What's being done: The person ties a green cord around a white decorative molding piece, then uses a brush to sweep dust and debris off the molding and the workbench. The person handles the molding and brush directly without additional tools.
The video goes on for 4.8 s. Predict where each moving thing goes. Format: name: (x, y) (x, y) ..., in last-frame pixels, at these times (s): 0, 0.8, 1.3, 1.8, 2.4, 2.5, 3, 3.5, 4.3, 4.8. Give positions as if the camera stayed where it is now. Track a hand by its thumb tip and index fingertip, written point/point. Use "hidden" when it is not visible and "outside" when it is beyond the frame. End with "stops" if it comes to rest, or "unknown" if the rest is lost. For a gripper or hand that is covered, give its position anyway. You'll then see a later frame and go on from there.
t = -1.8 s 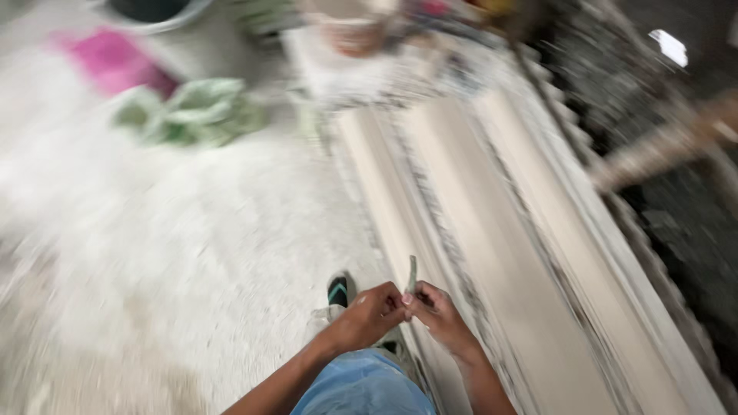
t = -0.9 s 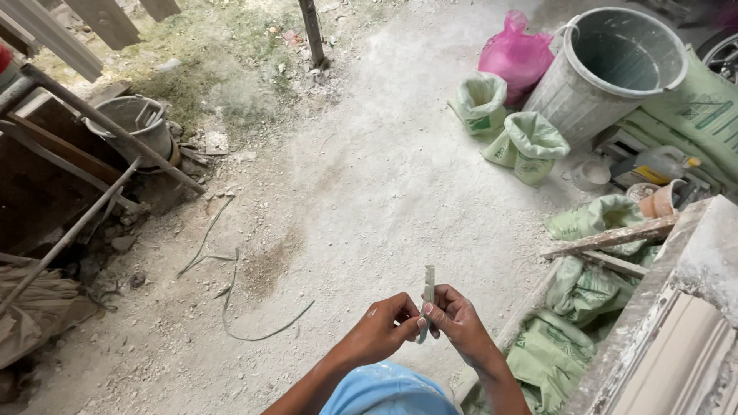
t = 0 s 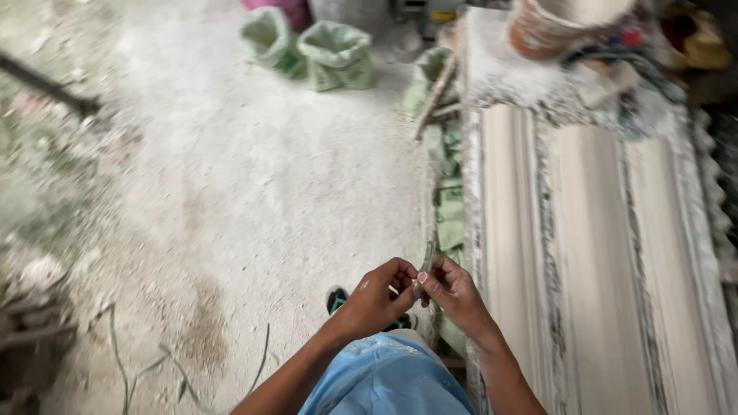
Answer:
green cord piece (knotted loop): (424, 274) (544, 285) (586, 281) (590, 283) (591, 286) (593, 286) (593, 285) (592, 286) (593, 360) (610, 292)
thin green cord strand: hidden hidden hidden hidden hidden hidden hidden hidden (684, 215) outside
left hand: (419, 288)/(414, 282) (565, 274)/(564, 269) (600, 269)/(587, 273) (600, 275)/(607, 275) (605, 280)/(608, 279) (606, 278)/(609, 276) (613, 274)/(608, 273) (616, 264)/(607, 270) (621, 227)/(620, 226) (620, 288)/(622, 287)
right hand: (423, 275)/(423, 275) (545, 279)/(548, 293) (589, 279)/(587, 284) (594, 282)/(597, 295) (600, 289)/(593, 288) (599, 288)/(592, 288) (595, 282)/(586, 283) (602, 286)/(589, 285) (628, 372)/(620, 366) (610, 294)/(610, 295)

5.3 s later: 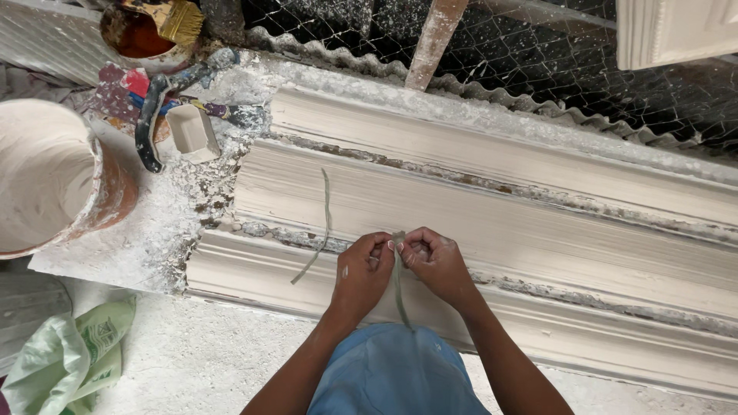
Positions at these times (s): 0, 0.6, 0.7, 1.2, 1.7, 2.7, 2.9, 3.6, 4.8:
green cord piece (knotted loop): (399, 267) (450, 243) (506, 235) (458, 252) (405, 250) (416, 235) (436, 239) (464, 269) (416, 232)
thin green cord strand: hidden (358, 227) (315, 214) (343, 205) stops
left hand: (393, 245)/(391, 236) (354, 221)/(353, 218) (322, 212)/(320, 210) (314, 185)/(294, 167) (400, 243)/(402, 234) (393, 233)/(394, 235) (342, 213)/(347, 220) (312, 186)/(327, 188) (379, 218)/(385, 219)
right hand: (400, 248)/(403, 247) (450, 238)/(448, 239) (565, 224)/(556, 227) (459, 240)/(453, 234) (411, 243)/(407, 241) (444, 224)/(435, 226) (522, 225)/(513, 228) (484, 216)/(475, 222) (426, 216)/(430, 217)

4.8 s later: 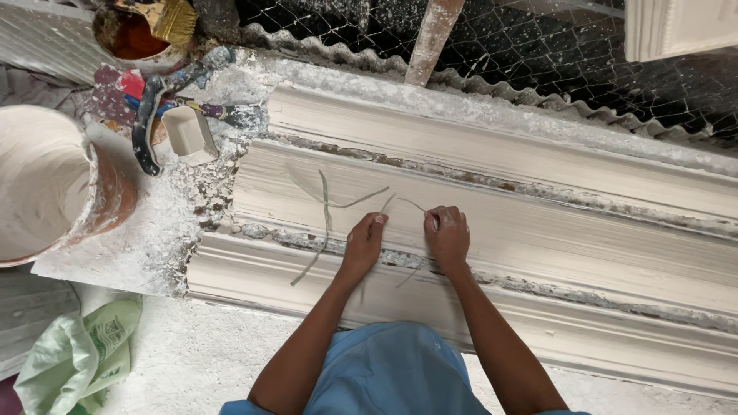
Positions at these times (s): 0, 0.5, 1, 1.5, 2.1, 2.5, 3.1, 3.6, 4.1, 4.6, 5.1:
green cord piece (knotted loop): (417, 231) (406, 236) (410, 236) (409, 233) (415, 229) (437, 249) (427, 250) (466, 256) (463, 278) (479, 250) (470, 255)
left hand: (380, 217)/(385, 218) (402, 225)/(406, 221) (406, 235)/(406, 237) (406, 239)/(404, 239) (407, 244)/(406, 241) (408, 279)/(418, 280) (425, 255)/(433, 260) (462, 264)/(456, 257) (449, 287)/(458, 277) (466, 268)/(463, 268) (472, 285)/(469, 276)
right hand: (427, 214)/(431, 215) (433, 220)/(423, 224) (419, 225)/(401, 217) (414, 223)/(397, 224) (425, 209)/(415, 224) (464, 203)/(456, 215) (438, 234)/(424, 242) (466, 242)/(450, 244) (480, 276)/(463, 273) (469, 260)/(454, 260) (461, 262)/(457, 261)

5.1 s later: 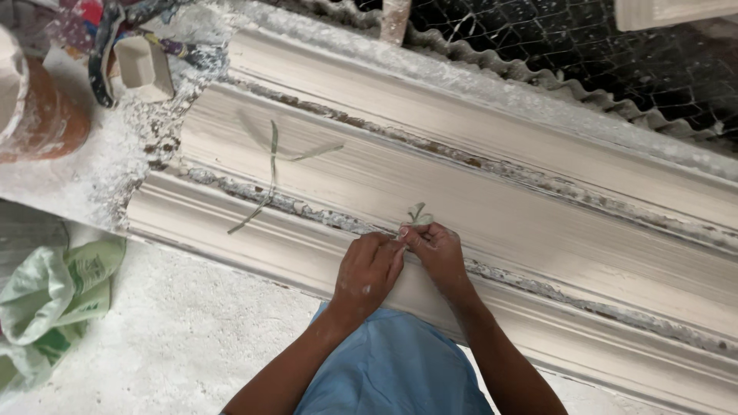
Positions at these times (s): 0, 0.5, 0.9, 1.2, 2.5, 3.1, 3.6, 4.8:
green cord piece (knotted loop): (413, 224) (411, 235) (417, 244) (422, 253) (447, 252) (436, 246) (433, 235) (443, 239)
left hand: (401, 252)/(399, 242) (418, 282)/(422, 279) (421, 282)/(421, 283) (423, 282)/(421, 282) (437, 244)/(443, 243) (429, 244)/(436, 245) (431, 235)/(432, 236) (436, 238)/(442, 239)
right hand: (409, 233)/(407, 232) (425, 263)/(421, 262) (421, 272)/(421, 270) (424, 278)/(432, 276) (444, 252)/(456, 251) (436, 242)/(439, 232) (434, 238)/(440, 229) (435, 239)/(427, 226)

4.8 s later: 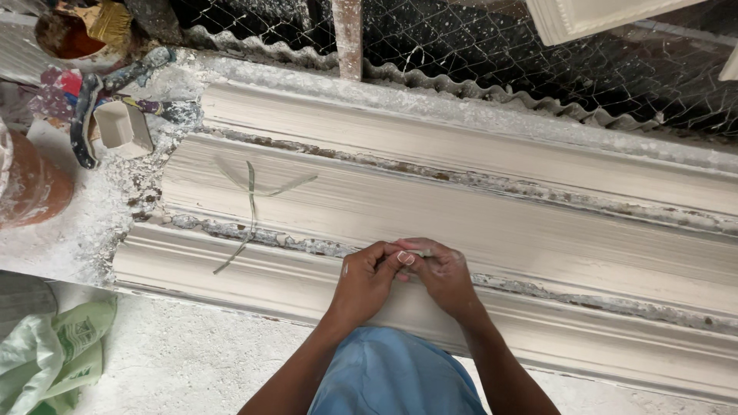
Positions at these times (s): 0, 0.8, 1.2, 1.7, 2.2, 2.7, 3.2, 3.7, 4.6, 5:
green cord piece (knotted loop): (413, 254) (417, 252) (422, 256) (414, 252) (420, 254) (437, 277) (405, 256) (423, 256) (414, 262) (409, 259)
left hand: (405, 253)/(412, 253) (395, 243)/(395, 240) (410, 257)/(410, 278) (391, 250)/(403, 246) (408, 253)/(418, 256) (433, 305)/(441, 308) (380, 235)/(386, 223) (415, 272)/(416, 273) (405, 256)/(399, 261) (387, 230)/(376, 217)
right hand: (407, 255)/(398, 243) (407, 255)/(401, 247) (432, 256)/(430, 268) (431, 247)/(424, 248) (425, 282)/(443, 277) (444, 250)/(445, 252) (423, 270)/(433, 268) (438, 252)/(442, 248) (424, 258)/(436, 254) (419, 254)/(423, 255)

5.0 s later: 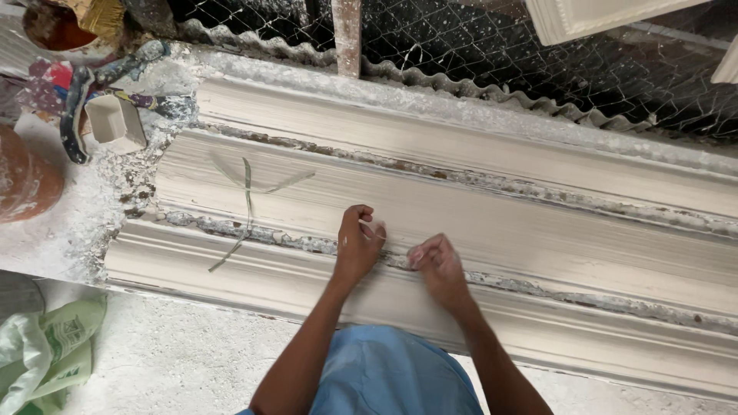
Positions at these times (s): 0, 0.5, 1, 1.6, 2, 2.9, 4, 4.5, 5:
green cord piece (knotted loop): (406, 256) (433, 223) stops
thin green cord strand: (263, 190) (264, 187) (398, 248) (399, 242) (388, 242) (318, 268) (334, 216) (314, 250) (306, 250)
left hand: (384, 227)/(373, 213) (282, 179)/(279, 169) (404, 253)/(408, 250) (393, 245)/(398, 246) (385, 243)/(389, 248) (323, 282)/(329, 272) (338, 260)/(337, 251) (342, 293)/(341, 289) (330, 269)/(335, 265)
right hand: (417, 251)/(420, 252) (449, 202)/(465, 189) (409, 240)/(389, 243) (419, 219)/(413, 234) (400, 227)/(380, 229) (348, 275)/(347, 278) (361, 238)/(357, 234) (359, 280)/(357, 283) (344, 264)/(350, 257)

